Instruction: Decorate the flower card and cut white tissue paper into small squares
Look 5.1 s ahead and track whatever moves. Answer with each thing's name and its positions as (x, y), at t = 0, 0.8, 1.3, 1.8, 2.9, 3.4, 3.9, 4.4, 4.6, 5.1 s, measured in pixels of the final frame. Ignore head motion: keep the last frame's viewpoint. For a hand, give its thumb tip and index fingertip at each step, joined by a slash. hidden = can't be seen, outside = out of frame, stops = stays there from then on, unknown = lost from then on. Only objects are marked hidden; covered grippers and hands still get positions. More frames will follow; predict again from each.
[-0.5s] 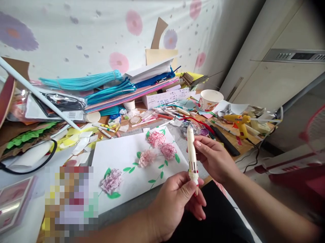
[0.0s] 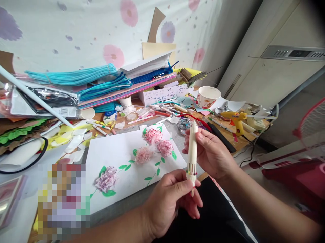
cream multicolor ballpoint pen: (192, 161) (191, 162) (201, 144) (197, 146) (196, 148) (196, 146) (196, 148) stops
left hand: (194, 178)/(197, 185) (194, 180)/(201, 196) (187, 195)/(186, 184) (185, 189)/(184, 190) (187, 192)/(185, 190) (190, 194)/(185, 190) (189, 190)/(185, 190) (191, 191)/(185, 190) (189, 190)/(184, 190) (192, 194)/(185, 190)
right hand: (195, 134)/(189, 134) (189, 150)/(185, 136) (180, 145)/(183, 147) (174, 149)/(180, 152) (178, 152)/(183, 155) (177, 150)/(183, 154) stops

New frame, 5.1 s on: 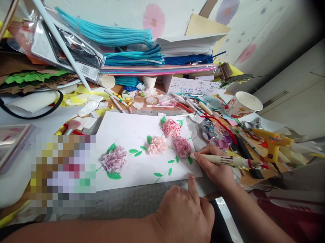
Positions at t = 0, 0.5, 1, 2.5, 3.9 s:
cream multicolor ballpoint pen: (225, 161) (225, 160) (239, 159) (265, 217) (210, 184)
left hand: (206, 211)/(198, 202) (203, 211)/(197, 200) (200, 205)/(197, 198) (207, 220)/(216, 222) (163, 217)/(164, 214)
right hand: (195, 154)/(201, 160) (196, 154)/(201, 161) (217, 153)/(219, 161) (320, 226)/(286, 187) (178, 173)/(183, 178)

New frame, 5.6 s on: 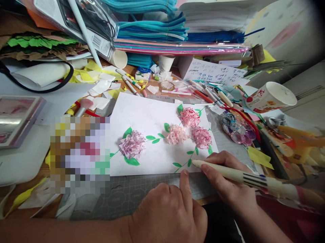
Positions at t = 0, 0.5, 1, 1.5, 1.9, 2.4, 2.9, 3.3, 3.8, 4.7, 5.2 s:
cream multicolor ballpoint pen: (247, 178) (244, 182) (249, 164) (249, 165) (252, 165) (257, 169) (242, 169) (241, 170) (241, 169) (252, 165) (231, 167)
left hand: (186, 201)/(185, 205) (187, 203)/(186, 205) (184, 200)/(184, 206) (183, 201)/(184, 206) (183, 200)/(183, 206) (183, 201)/(185, 206) (186, 202)/(184, 206) (186, 200)/(186, 206) (186, 202)/(186, 208) (188, 206)/(186, 206) (193, 211)/(187, 206)
right hand: (204, 163)/(207, 168) (202, 166)/(205, 170) (207, 149)/(210, 155) (208, 152)/(211, 158) (209, 151)/(211, 157) (209, 152)/(210, 156) (200, 155)/(203, 160) (200, 155)/(202, 160) (200, 154)/(201, 158) (209, 154)/(210, 160) (189, 162)/(194, 169)

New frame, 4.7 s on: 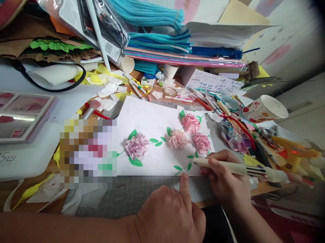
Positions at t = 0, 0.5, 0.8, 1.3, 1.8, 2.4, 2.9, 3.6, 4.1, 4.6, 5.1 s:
cream multicolor ballpoint pen: (248, 170) (229, 170) (226, 173) (227, 171) (228, 172) (228, 166) (196, 155) (258, 166) (317, 201) (304, 195) (278, 186)
white card with paper flowers: (165, 141) (165, 141) (165, 141) (165, 141) (165, 141) (165, 141) (165, 141) (165, 141) (165, 137) (162, 137) (185, 162)
left hand: (187, 208)/(185, 207) (193, 212)/(187, 208) (196, 214)/(187, 210) (196, 215)/(187, 209) (196, 216)/(187, 210) (196, 209)/(186, 209) unknown
right hand: (209, 158)/(209, 164) (190, 165)/(194, 172) (186, 166)/(191, 171) (188, 166)/(192, 172) (187, 166)/(192, 172) (187, 158)/(189, 157) (164, 148)/(168, 149) (223, 164)/(214, 158) (280, 199)/(255, 188) (273, 188)/(259, 187) (240, 175)/(238, 175)

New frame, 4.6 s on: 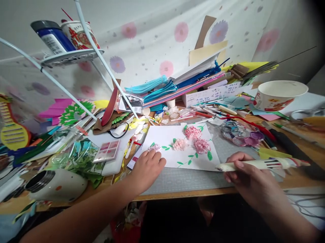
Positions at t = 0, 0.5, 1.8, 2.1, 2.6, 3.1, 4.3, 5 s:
cream multicolor ballpoint pen: (264, 164) (247, 162) (207, 165) (207, 164) (205, 167) (207, 161) (203, 167) (203, 166)
white card with paper flowers: (171, 148) (187, 161) (181, 163) stops
left hand: (156, 162)/(160, 166) (210, 203)/(207, 204) (201, 205)/(197, 203) (203, 208)/(199, 203) (202, 210)/(199, 208) (205, 211)/(199, 208) (204, 205)/(195, 209) (204, 203)/(194, 208)
right hand: (235, 163)/(235, 167) (215, 159)/(220, 162) (189, 164)/(192, 168) (188, 162)/(192, 168) (187, 164)/(191, 169) (188, 161)/(191, 166) (185, 166)/(188, 170) (185, 165)/(188, 169)

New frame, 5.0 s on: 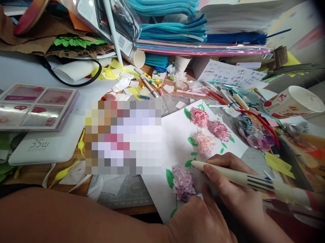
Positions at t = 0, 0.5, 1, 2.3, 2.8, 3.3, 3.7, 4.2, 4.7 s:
cream multicolor ballpoint pen: (251, 182) (255, 175) (246, 178) (254, 172) (281, 171) (240, 137) (232, 132) stops
left hand: (222, 219)/(206, 224) (226, 218)/(208, 200) (224, 218)/(205, 200) (222, 220)/(208, 196) (223, 219)/(206, 195) (199, 196)/(203, 189) (197, 196)/(202, 191) (198, 200)/(202, 193) (213, 212)/(205, 194)
right hand: (205, 165)/(207, 172) (209, 157)/(211, 162) (205, 159)/(206, 163) (209, 154)/(210, 161) (228, 149)/(228, 158) (203, 137)/(211, 144) (198, 136)/(205, 139) (198, 134)/(204, 137) (196, 135)/(203, 139)

